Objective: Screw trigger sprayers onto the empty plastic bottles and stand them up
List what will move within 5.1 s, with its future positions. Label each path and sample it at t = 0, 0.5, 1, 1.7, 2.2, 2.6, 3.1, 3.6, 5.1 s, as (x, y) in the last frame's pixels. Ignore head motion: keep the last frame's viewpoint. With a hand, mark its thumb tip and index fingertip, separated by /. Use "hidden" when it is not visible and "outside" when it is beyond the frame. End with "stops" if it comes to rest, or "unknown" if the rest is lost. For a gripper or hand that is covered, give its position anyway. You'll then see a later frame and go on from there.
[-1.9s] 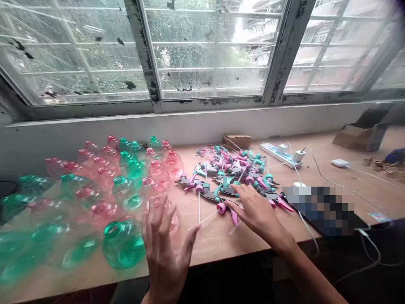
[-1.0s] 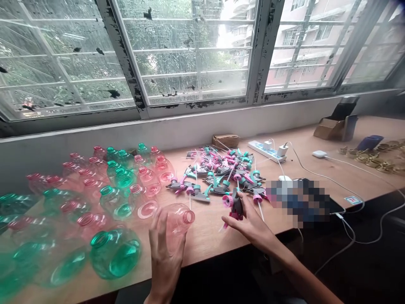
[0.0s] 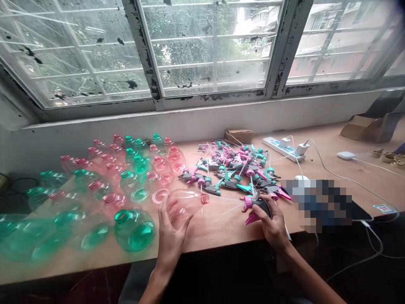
clear pink plastic bottle: (185, 203) (183, 207) (207, 205) (210, 213) stops
pink and gray trigger sprayer: (258, 206) (256, 213) (243, 213) (246, 213) (246, 215) (248, 214) (246, 212) (245, 213) (244, 216)
left hand: (190, 213)/(169, 194) (188, 214)/(168, 196) (207, 222)/(181, 193) (207, 227)/(186, 194) (206, 226)/(185, 194) (207, 228)/(188, 196) (206, 226)/(189, 196) (206, 226)/(188, 195) (206, 230)/(188, 197)
right hand: (255, 205)/(254, 201) (253, 208)/(253, 204) (233, 217)/(232, 205) (234, 216)/(236, 207) (233, 219)/(235, 209) (234, 217)/(234, 209) (235, 216)/(235, 207) (233, 217)/(233, 208) (231, 218)/(232, 210)

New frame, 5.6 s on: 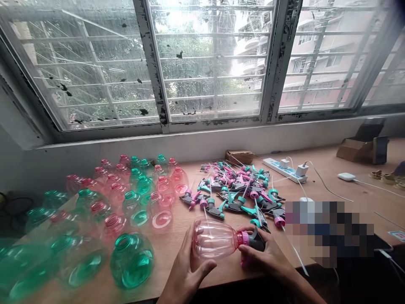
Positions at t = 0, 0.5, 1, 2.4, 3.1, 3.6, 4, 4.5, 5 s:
left hand: (213, 259)/(194, 219) (210, 255)/(193, 218) (205, 251)/(194, 220) (212, 254)/(197, 220) (211, 255)/(195, 220) (213, 259)/(194, 219) (212, 258)/(194, 219) (212, 256)/(196, 219) (209, 254)/(197, 221)

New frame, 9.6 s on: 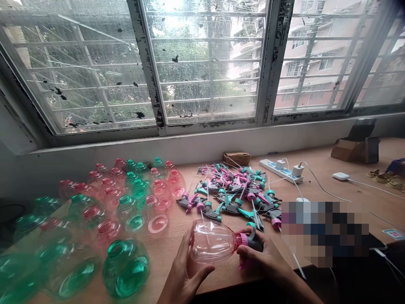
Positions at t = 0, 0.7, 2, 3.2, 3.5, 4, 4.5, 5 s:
left hand: (208, 262)/(192, 225) (206, 260)/(193, 225) (207, 261)/(194, 225) (209, 263)/(195, 225) (208, 262)/(194, 225) (207, 262)/(194, 225) (205, 254)/(193, 224) (205, 258)/(193, 224)

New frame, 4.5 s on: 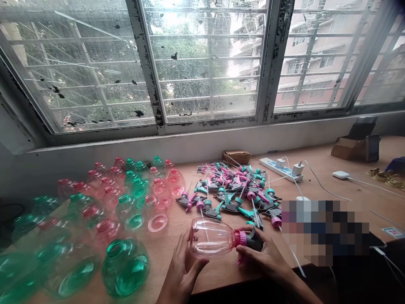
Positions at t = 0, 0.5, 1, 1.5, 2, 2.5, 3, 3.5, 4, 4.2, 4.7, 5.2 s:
left hand: (204, 253)/(193, 223) (205, 257)/(192, 223) (202, 255)/(193, 224) (204, 254)/(194, 222) (201, 253)/(196, 226) (196, 251)/(199, 231) (200, 251)/(199, 233) (197, 249)/(198, 229) (199, 251)/(196, 230) (198, 248)/(198, 226) (198, 248)/(197, 227) (199, 248)/(197, 230)
right hand: (237, 248)/(236, 232) (239, 244)/(237, 235) (239, 243)/(239, 235) (239, 243)/(239, 234) (239, 244)/(238, 233) (240, 239)/(240, 231) (239, 241)/(239, 229) (237, 243)/(238, 231) (239, 241)/(240, 230) (240, 239)/(240, 231) (240, 240)/(240, 231) (239, 244)/(239, 232)

